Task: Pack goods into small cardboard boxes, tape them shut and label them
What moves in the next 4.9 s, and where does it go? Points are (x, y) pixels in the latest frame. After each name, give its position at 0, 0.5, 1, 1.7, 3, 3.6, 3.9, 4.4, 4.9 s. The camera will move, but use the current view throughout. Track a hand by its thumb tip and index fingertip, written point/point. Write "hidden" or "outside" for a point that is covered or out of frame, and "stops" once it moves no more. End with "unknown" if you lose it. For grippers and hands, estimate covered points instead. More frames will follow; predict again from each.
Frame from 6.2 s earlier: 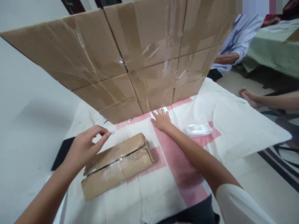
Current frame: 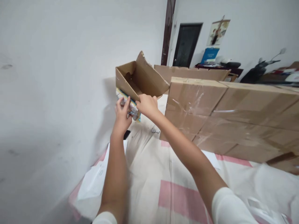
long cardboard box with scribbles: (140, 81) (179, 175) (200, 186) (187, 198) (183, 182) (180, 182) stops
blue and yellow patterned packet: (129, 105) outside (191, 179) (179, 194) hidden hidden hidden hidden hidden
white tape dispenser: (264, 212) (264, 212) (264, 212) (264, 212) (264, 212) (264, 214) (261, 213) (257, 214) (253, 212)
left hand: (130, 115)/(129, 98) outside (192, 192)/(175, 172) (189, 200)/(188, 199) (178, 197)/(184, 179) (254, 221)/(248, 189) (241, 208)/(248, 186) (236, 205)/(249, 190) (236, 206)/(247, 190)
right hand: (137, 102)/(138, 103) (194, 209)/(184, 186) outside/(192, 211) outside (217, 201)/(218, 186) outside/(276, 205) outside/(267, 218) (265, 216)/outside outside

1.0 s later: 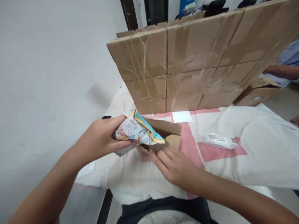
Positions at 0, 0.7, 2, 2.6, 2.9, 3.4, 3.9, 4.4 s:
long cardboard box with scribbles: (161, 137) (150, 148) (151, 138) (148, 139) stops
blue and yellow patterned packet: (136, 132) (152, 148) hidden hidden hidden hidden hidden hidden
white tape dispenser: (220, 142) (220, 142) (220, 142) (220, 140) (216, 141) (214, 142) stops
left hand: (132, 141)/(123, 131) (161, 149)/(161, 149) (145, 149)/(149, 136) (212, 147)/(210, 128) (204, 142)/(211, 126) (202, 142)/(212, 128) stops
right hand: (161, 162)/(149, 154) (159, 173)/(150, 166) (176, 143)/(177, 132) (225, 148)/(230, 132) (217, 148)/(220, 142) (219, 142)/(222, 151) (228, 144)/(236, 153) (228, 147)/(234, 157)

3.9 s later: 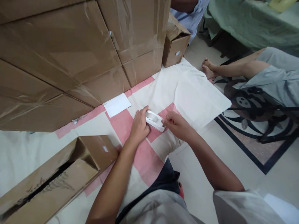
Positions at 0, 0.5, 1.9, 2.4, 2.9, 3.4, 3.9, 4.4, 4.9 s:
long cardboard box with scribbles: (56, 180) (56, 180) (56, 180) (56, 180) (56, 180) (56, 180) (49, 186) (56, 181) (58, 180)
strip of clear tape: hidden hidden hidden hidden (92, 210) outside (47, 186) (56, 180) (60, 178)
left hand: (146, 125)/(148, 107) (146, 125)/(148, 107) (147, 124)/(151, 108) (146, 124)/(147, 105) outside outside outside (26, 205)/(19, 194) (22, 196)/(30, 189)
right hand: (163, 120)/(171, 125) (163, 123)/(171, 128) (163, 127)/(169, 128) (161, 134)/(168, 130) outside outside (51, 194)/(43, 178) (53, 192)/(45, 176) (52, 193)/(47, 176)

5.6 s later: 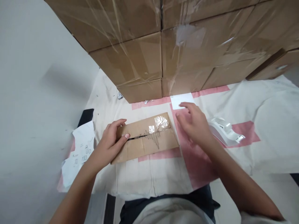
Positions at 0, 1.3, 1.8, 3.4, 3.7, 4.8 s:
long cardboard box with scribbles: (144, 137) (149, 141) (149, 141) (149, 141) (149, 141) hidden
white label sheet: (182, 100) (187, 97) (194, 107) (190, 112) (192, 111) (184, 113)
small sticker label: hidden (174, 93) (180, 101) (168, 111) (171, 105) hidden
left hand: (127, 134)/(125, 122) (184, 97)/(182, 92) (188, 105)/(187, 93) (174, 113)/(175, 106) (172, 107)/(175, 101) unknown
right hand: (178, 114)/(178, 106) (211, 101)/(200, 93) (196, 105)/(189, 96) (185, 112)/(177, 103) (186, 111)/(177, 104) (185, 119)/(184, 130)

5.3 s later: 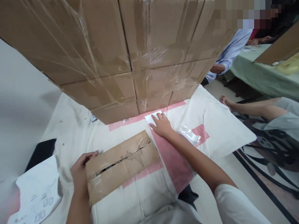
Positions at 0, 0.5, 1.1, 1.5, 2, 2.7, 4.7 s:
long cardboard box with scribbles: hidden (124, 165) (121, 161) (121, 161) (118, 163) (119, 164) hidden
small sticker label: hidden hidden (131, 166) (155, 139) (155, 146) (155, 149) hidden
right hand: (150, 124)/(152, 115) (148, 119)/(152, 112) (131, 161)/(135, 170) (158, 137)/(157, 142) (156, 147)/(156, 150) (155, 150)/(156, 150) (158, 116)/(158, 114)

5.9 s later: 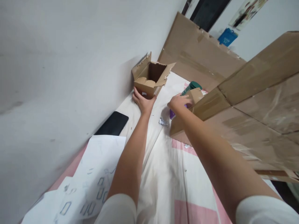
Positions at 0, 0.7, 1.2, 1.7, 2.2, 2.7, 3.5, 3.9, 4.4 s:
cardboard box with notched flaps: (150, 78) (160, 78) (246, 29) (265, 176) outside hidden outside outside outside
purple tissue pack: (175, 111) (166, 96) (192, 90) outside outside hidden outside outside outside
left hand: (155, 96)/(134, 88) (157, 98)/(139, 82) (176, 77)/(160, 2) unknown
right hand: (169, 104)/(176, 94) (176, 94)/(169, 95) (197, 99)/(192, 90) outside outside unknown

